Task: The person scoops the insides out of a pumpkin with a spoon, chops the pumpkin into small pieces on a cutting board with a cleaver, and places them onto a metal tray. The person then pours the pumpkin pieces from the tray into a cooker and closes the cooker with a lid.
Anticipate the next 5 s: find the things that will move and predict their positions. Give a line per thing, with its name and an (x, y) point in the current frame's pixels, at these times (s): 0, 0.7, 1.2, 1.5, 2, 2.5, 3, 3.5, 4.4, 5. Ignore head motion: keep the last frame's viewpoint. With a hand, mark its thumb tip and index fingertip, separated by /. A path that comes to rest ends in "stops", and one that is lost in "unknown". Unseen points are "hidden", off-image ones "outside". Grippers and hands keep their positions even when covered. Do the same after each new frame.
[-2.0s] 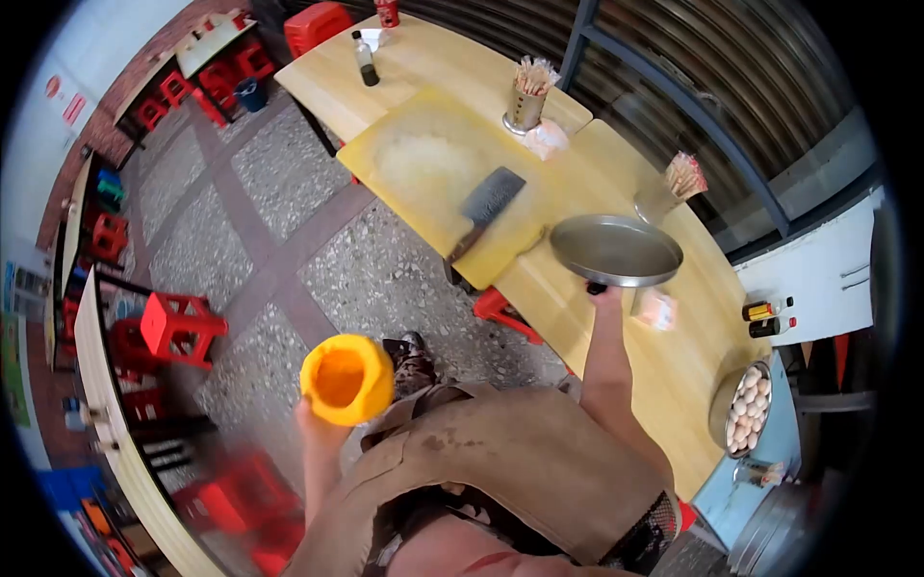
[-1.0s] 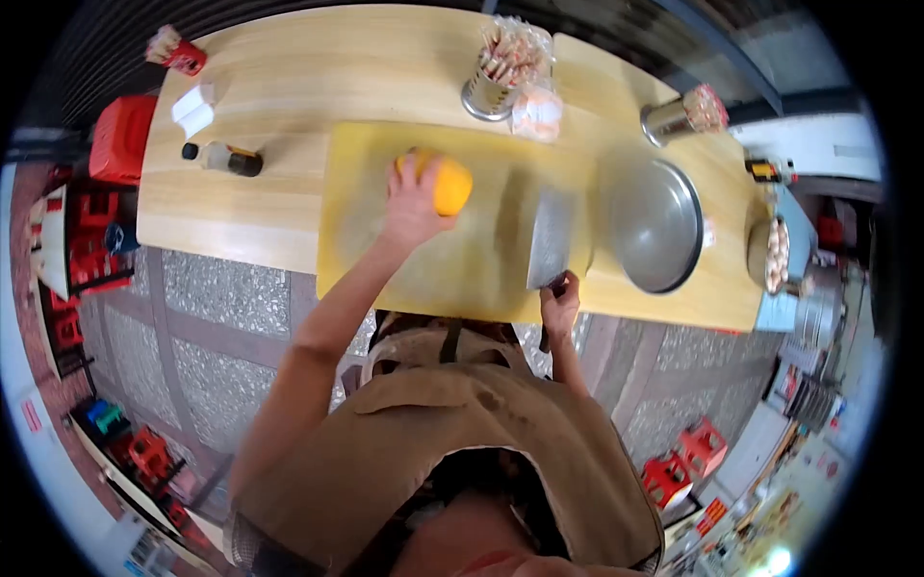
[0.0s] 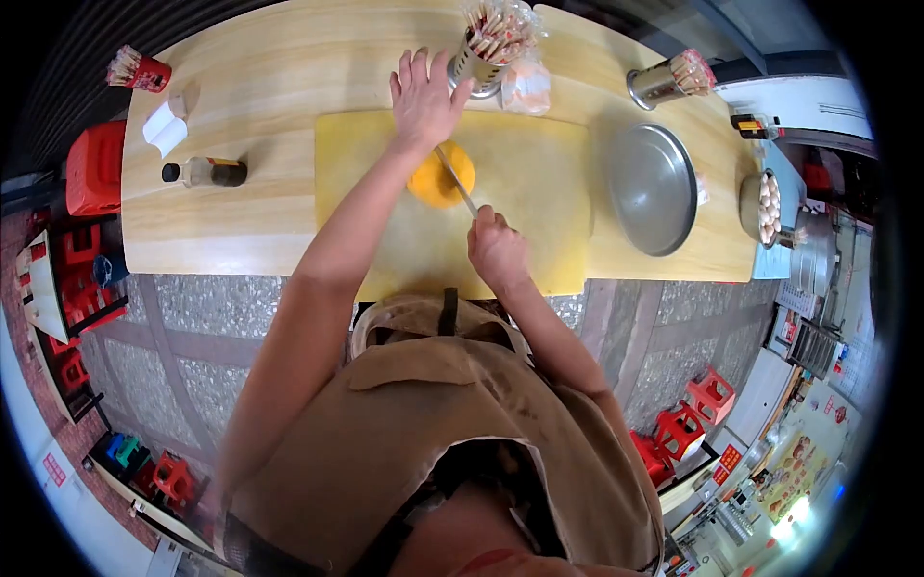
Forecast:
steel cleaver: (456, 180) (447, 172) (501, 169) (494, 176) (437, 204) (435, 208) (427, 216) (414, 223) (401, 243) (391, 246)
hollowed orange pumpkin chunk: (440, 175) (449, 168) (510, 157) stops
bunch of cut pumpkin pieces: hidden hidden (403, 206) (420, 220) (426, 211) (426, 213) (421, 218) (417, 220) (412, 229) (409, 229)
left hand: (466, 83)/(442, 54) (440, 141)/(400, 115) (391, 215)/(384, 195) (405, 214)/(382, 211) (426, 221)/(390, 204) (425, 226)/(393, 207) (418, 236)/(386, 217) (410, 240)/(384, 226) (389, 254)/(382, 246) (387, 256)/(373, 250)
right hand: (478, 226)/(486, 225) (469, 214)/(477, 215) (513, 214)/(521, 216) (509, 225)/(515, 222) (473, 256)/(477, 247) (472, 254)/(478, 244) (466, 257)/(474, 251) (452, 260)/(458, 253) (443, 280)/(451, 270) (430, 278)/(437, 269)

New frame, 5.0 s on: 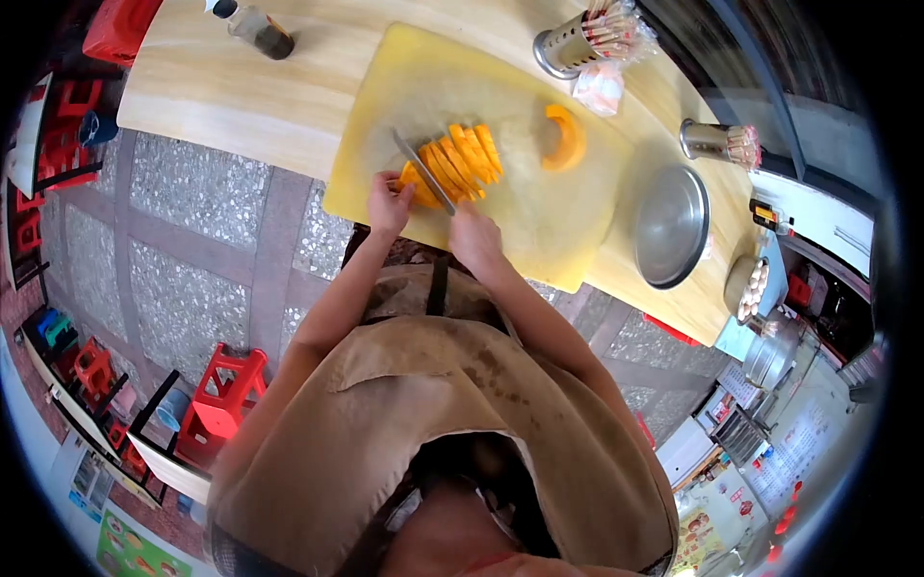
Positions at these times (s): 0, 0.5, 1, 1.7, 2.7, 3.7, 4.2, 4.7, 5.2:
steel cleaver: (426, 175) (420, 176) (410, 176) (389, 192) (540, 151) (515, 166) (517, 148) (503, 140) (501, 152)
bunch of cut pumpkin pieces: (449, 166) (448, 167) (447, 167) (451, 167) (506, 143) (482, 163) stops
left hand: (411, 186)/(397, 175) (406, 189)/(395, 178) (396, 191)/(387, 184) (391, 196)/(383, 185) (461, 186)/(518, 153) (490, 146)/(500, 117) (486, 147)/(495, 115) (480, 147)/(487, 117) (472, 142)/(478, 112)
right hand: (453, 222)/(463, 216) (453, 227)/(459, 220) (440, 224)/(451, 217) (434, 236)/(440, 236) (542, 202)/(547, 204) (501, 221)/(509, 226) (508, 199)/(517, 203) (493, 192)/(505, 191) (499, 206)/(511, 206)

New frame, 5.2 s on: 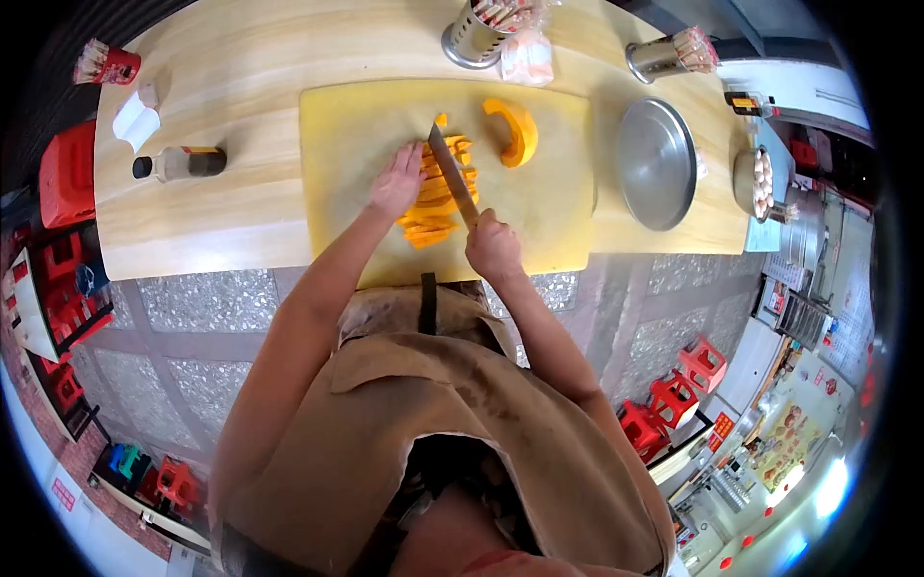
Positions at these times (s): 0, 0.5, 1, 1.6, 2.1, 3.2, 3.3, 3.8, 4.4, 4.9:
steel cleaver: (453, 175) (446, 177) (441, 168) (426, 165) (429, 177) (455, 216) (449, 216) (440, 207) (435, 214) (428, 198)
left hand: (424, 175)/(416, 143) (416, 172)/(409, 146) (413, 171)/(408, 151) (410, 168)/(406, 154) (418, 212)/(407, 182) (413, 215)/(404, 187) stops
right hand: (473, 228)/(484, 222) (470, 230)/(482, 226) (463, 221)/(475, 215) (447, 211)/(460, 205) (461, 227)/(470, 221) (485, 267)/(493, 264) (478, 265)/(488, 263) (468, 261)/(479, 256) (461, 267)/(472, 266) (448, 242)/(459, 240)

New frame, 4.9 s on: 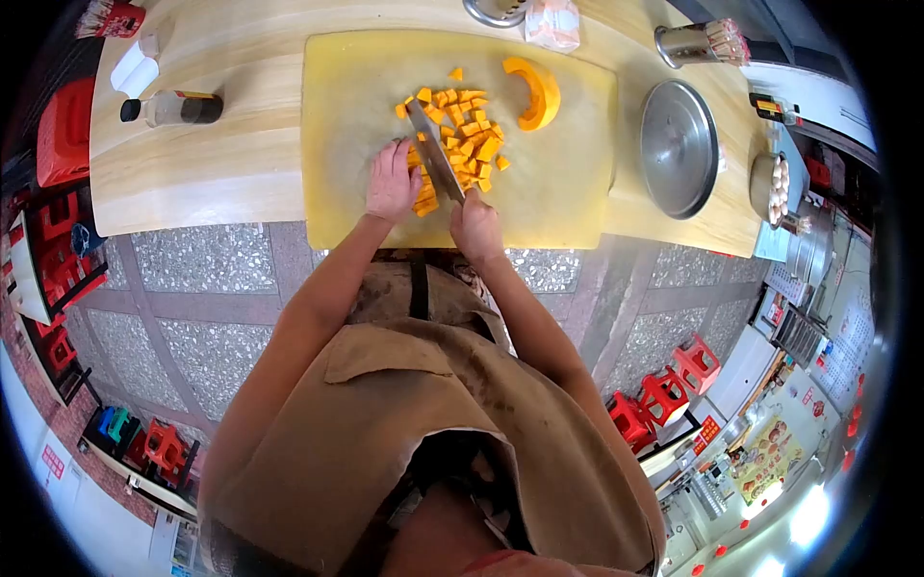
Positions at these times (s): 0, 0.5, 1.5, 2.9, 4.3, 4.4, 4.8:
steel cleaver: (436, 154) (423, 172) (422, 168) (467, 204) (538, 199) (532, 190) (467, 178)
hollowed orange pumpkin chunk: (536, 92) (536, 92) (536, 92) (536, 92) (355, 85) stops
bunch of cut pumpkin pieces: (453, 146) (453, 146) (453, 146) (471, 129) (460, 145) (460, 145) (456, 136)
left hand: (415, 170)/(406, 138) (406, 184)/(409, 171) (401, 200)/(404, 190) (468, 151)/(452, 101) (369, 126)/(314, 106) (417, 206)/(380, 155) (480, 188)/(467, 146)
right hand: (454, 203)/(467, 202) (447, 228)/(458, 227) (445, 223)/(456, 222) (509, 230)/(511, 221) (540, 233)/(530, 247) (536, 223)/(527, 238) (466, 209)/(457, 219)

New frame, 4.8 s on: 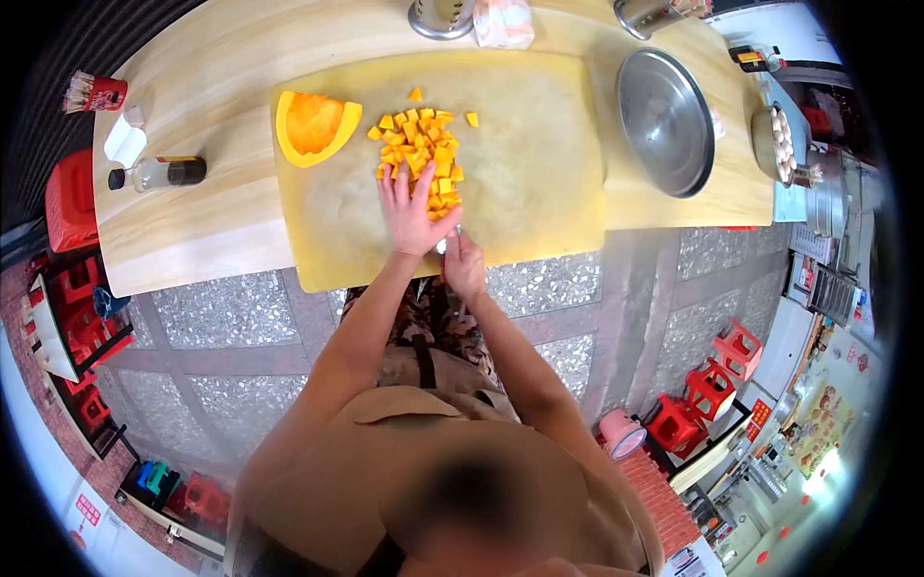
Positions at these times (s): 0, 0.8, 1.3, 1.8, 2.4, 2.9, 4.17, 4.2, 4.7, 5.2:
steel cleaver: (446, 199) (648, 155) (652, 192) (551, 167) (445, 139) (636, 117) (494, 162) (487, 164) (506, 196) (594, 224)
bunch of cut pumpkin pieces: (423, 157) (647, 140) (683, 118) (654, 97) stops
left hand: (458, 206)/(432, 164) (665, 180)/(680, 136) (694, 148)/(700, 118) (483, 170)/(446, 131) (438, 117)/(428, 99) (647, 87)/(644, 74) (416, 194)/(374, 162) (415, 193)/(373, 162) (512, 169)/(487, 139) (605, 199)/(608, 169)
right hand: (449, 231)/(444, 243) (649, 200)/(631, 211) (658, 222)/(646, 234) (554, 207)/(553, 220) (438, 183)/(438, 189) (627, 157)/(621, 160) (506, 207)/(508, 216) (500, 209)/(503, 216) (506, 248)/(510, 244) (580, 262)/(579, 264)

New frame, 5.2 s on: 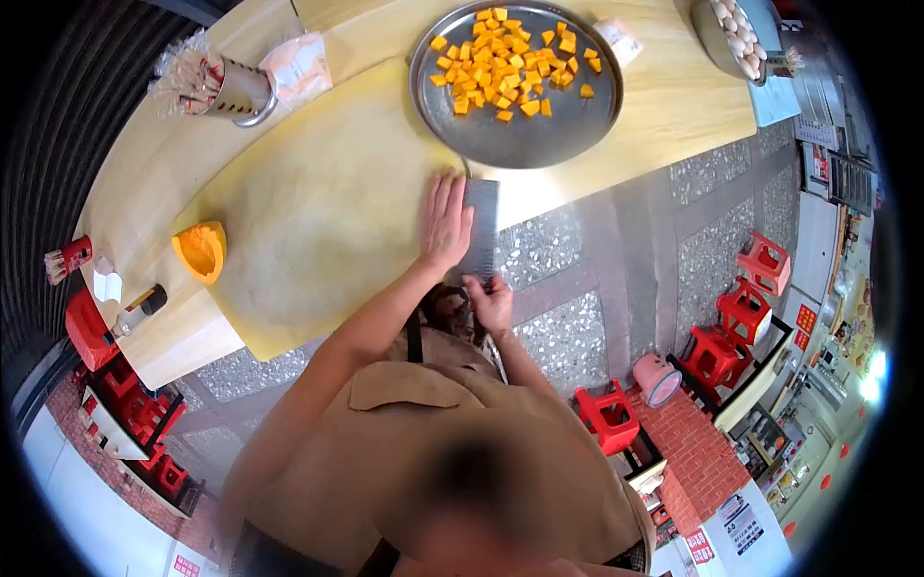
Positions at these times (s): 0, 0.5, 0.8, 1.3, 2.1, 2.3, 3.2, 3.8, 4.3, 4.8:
steel cleaver: (478, 231) (507, 215) (525, 212) (478, 172) (265, 214) (281, 208) (278, 209) (289, 208) (325, 197) (321, 185)
hollowed orange pumpkin chunk: (201, 251) (201, 251) (201, 251) (201, 251) (278, 217) (283, 214) (283, 218) (287, 223) (235, 274) (235, 274)
left hand: (466, 209)/(456, 175) (496, 150)/(505, 128) (523, 133)/(529, 116) (317, 181)/(306, 169) (275, 229)/(254, 219) (284, 222)/(262, 216) (291, 227)/(264, 222) (291, 238)/(267, 233) (254, 219)/(253, 183) (305, 215)/(293, 190)
right hand: (467, 280)/(471, 280) (504, 269)/(507, 274) (526, 272)/(527, 276) (493, 227)/(501, 238) (315, 254)/(313, 237) (330, 249)/(327, 229) (326, 237)/(338, 229) (337, 227)/(341, 219) (362, 246)/(374, 246) (366, 227)/(376, 224)

